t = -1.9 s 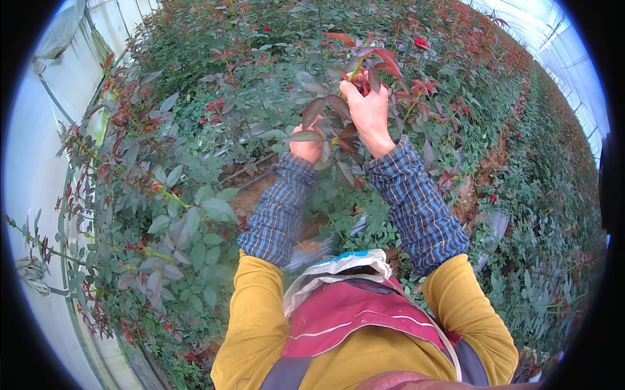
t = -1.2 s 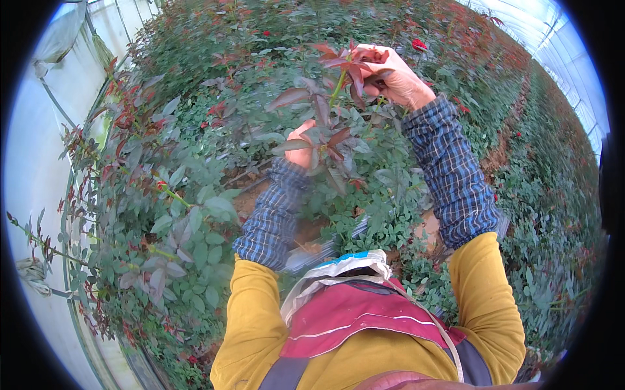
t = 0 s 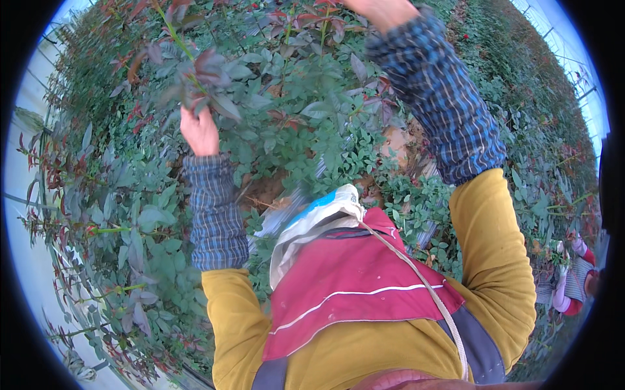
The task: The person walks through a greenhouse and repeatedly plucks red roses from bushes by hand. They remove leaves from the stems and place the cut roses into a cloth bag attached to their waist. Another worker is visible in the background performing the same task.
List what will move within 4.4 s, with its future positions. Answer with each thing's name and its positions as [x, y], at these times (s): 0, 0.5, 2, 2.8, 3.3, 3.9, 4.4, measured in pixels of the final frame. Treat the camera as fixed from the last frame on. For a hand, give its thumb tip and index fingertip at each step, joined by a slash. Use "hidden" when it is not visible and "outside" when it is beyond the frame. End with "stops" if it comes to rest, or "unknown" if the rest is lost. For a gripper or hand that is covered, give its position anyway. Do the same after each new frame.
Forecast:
white and blue cloth bag: [314, 219] [323, 212] [349, 209] [365, 214] [360, 209] [365, 173] [361, 183]
small bunch of dark red rose shoots: [402, 124] [451, 183] hidden hidden hidden hidden hidden
left hand: [202, 105]/[197, 97] [294, 231]/[285, 215] [324, 182]/[320, 170] [319, 217]/[323, 208] [322, 154]/[323, 139] [349, 80]/[346, 73] [357, 102]/[355, 92]
right hand: outside [453, 170]/[453, 168] [359, 235]/[362, 232] [360, 247]/[364, 246] [371, 243]/[372, 243] [380, 194]/[382, 194] [385, 91]/[381, 84]

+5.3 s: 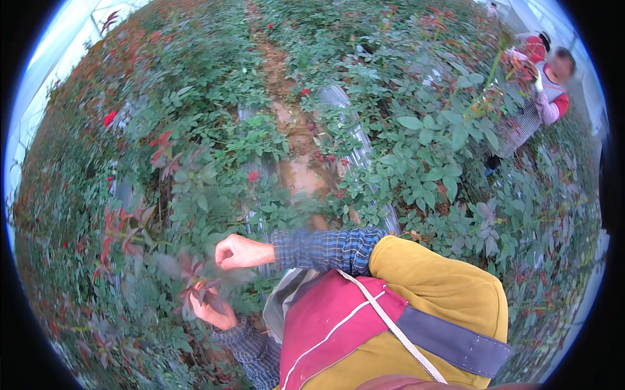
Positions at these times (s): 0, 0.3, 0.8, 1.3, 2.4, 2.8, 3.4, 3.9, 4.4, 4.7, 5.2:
white and blue cloth bag: [288, 292] [288, 292] [308, 264] [296, 278] [311, 265] [305, 282] [307, 275] [305, 272] stops
left hand: [203, 286]/[201, 282] [213, 302]/[202, 297] [279, 292]/[275, 286] [302, 294]/[294, 287] outside [116, 287]/[113, 284] [113, 267]/[108, 257] [111, 270]/[110, 269] [153, 268]/[153, 270] [195, 295]/[197, 298] [290, 299]/[289, 295]
right hand: [223, 266]/[221, 264] [295, 225]/[291, 220] [340, 211]/[337, 213] [302, 258]/[288, 245] [336, 243]/[336, 245] [344, 242]/[343, 244] [340, 248]/[337, 248] [338, 249]/[337, 249] [339, 249]/[337, 249] [340, 249]/[339, 249] [334, 248]/[330, 244]

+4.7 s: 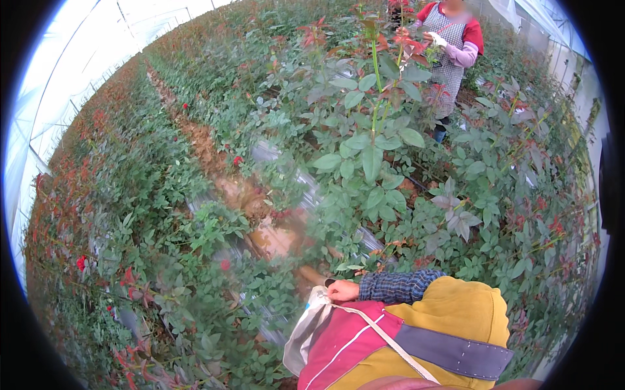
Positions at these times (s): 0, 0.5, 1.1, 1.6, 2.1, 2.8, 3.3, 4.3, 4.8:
white and blue cloth bag: [307, 327] [309, 326] [303, 334] [313, 328] [313, 325] [297, 331] [283, 325] [249, 279] [248, 248]
left hand: [219, 389]/outside [309, 356]/[307, 354] [306, 344]/[292, 340] [306, 347]/[305, 348] [314, 329]/[313, 329] [297, 318]/[299, 319] [291, 320]/[294, 321] [252, 268]/[252, 269] [251, 244]/[252, 247]
right hand: [330, 297]/[330, 297] [321, 301]/[316, 299] [315, 336]/[298, 341] [326, 340]/[322, 342] [279, 320]/[276, 324] unknown

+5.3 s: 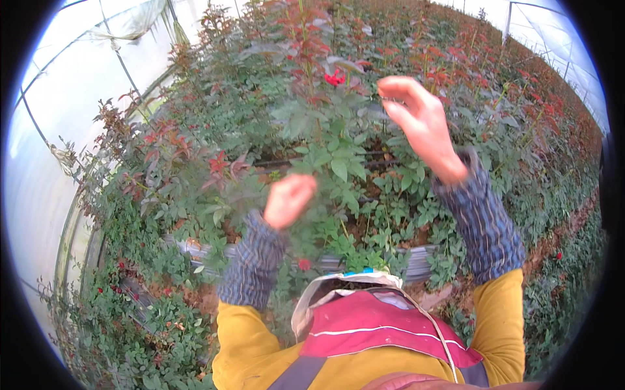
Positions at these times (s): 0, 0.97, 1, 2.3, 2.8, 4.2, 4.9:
bunch of reddish rose shoots and leaves: hidden [299, 64] [298, 65] [313, 56] [310, 44] [338, 52] [318, 87]
left hand: [311, 194]/[315, 191] [287, 71]/[285, 66] [288, 71]/[285, 66] [304, 73]/[302, 73] [305, 75]/[303, 78] [302, 78]/[300, 77] [295, 86]/[296, 82]
right hand: [392, 107]/[386, 89] [294, 74]/[292, 64] [294, 75]/[292, 65] [303, 61]/[311, 47] [297, 52]/[297, 45] [319, 38]/[322, 48] [311, 99]/[304, 97]

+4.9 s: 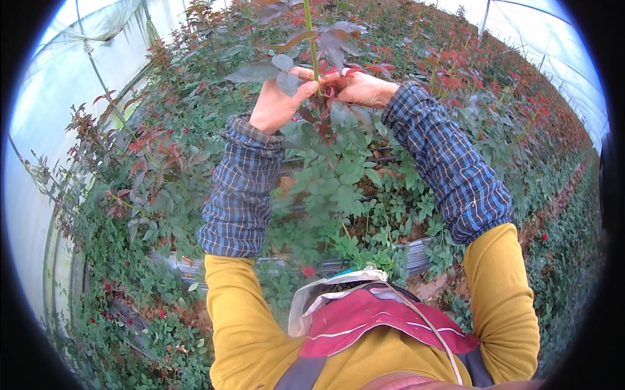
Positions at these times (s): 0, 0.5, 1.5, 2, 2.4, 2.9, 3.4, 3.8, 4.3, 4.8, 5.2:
bunch of reddish rose shoots and leaves: [336, 86] [356, 101] [349, 110] [321, 57] [329, 69] [326, 83] [331, 100] [334, 112] [307, 64] [328, 77] [331, 83]
left hand: [317, 84]/[315, 79] [316, 74]/[312, 73] [323, 66]/[320, 66] [302, 81]/[302, 78] [288, 88]/[287, 85] [270, 89]/[271, 85] [274, 93]/[275, 86] [284, 89]/[285, 83] [291, 91]/[289, 85] [297, 79]/[302, 69] [318, 72]/[319, 66]
right hand: [328, 100]/[320, 96] [342, 97]/[339, 95] [339, 113]/[335, 109] [312, 67]/[324, 67] [320, 81]/[331, 74] [318, 95]/[314, 87] [310, 109]/[307, 105] [323, 102]/[326, 97] [304, 71]/[302, 59] [316, 77]/[315, 73] [323, 80]/[321, 74]

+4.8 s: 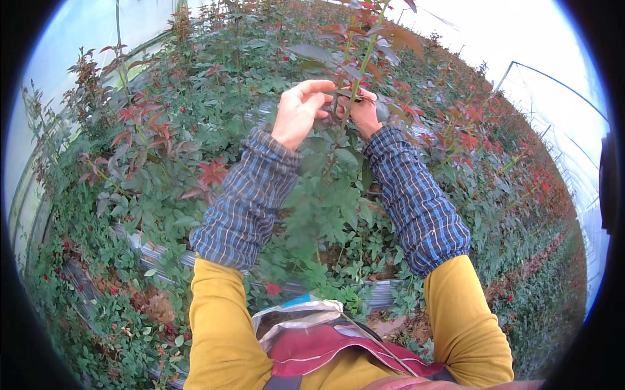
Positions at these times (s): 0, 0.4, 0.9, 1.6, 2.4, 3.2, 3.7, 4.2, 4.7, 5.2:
bunch of reddish rose shoots and leaves: [350, 101] [352, 109] [354, 109] [369, 85] [374, 88] [388, 80] [383, 77] [378, 72] [381, 79] [386, 76]
left hand: [323, 95]/[331, 86] [343, 93]/[345, 87] [346, 90]/[353, 87] [357, 93]/[354, 89] [360, 96]/[356, 92] [355, 93]/[353, 96] [359, 94]/[358, 98] [357, 98]/[356, 102] [347, 97]/[349, 103] [352, 97]/[342, 100]
right hand: [338, 98]/[338, 93] [345, 103]/[344, 96] [351, 107]/[350, 98] [352, 84]/[358, 85] [369, 93]/[370, 87] [372, 84]/[367, 80] [373, 88]/[371, 88] [370, 71]/[355, 65] [369, 76]/[367, 74] [377, 68]/[375, 69]

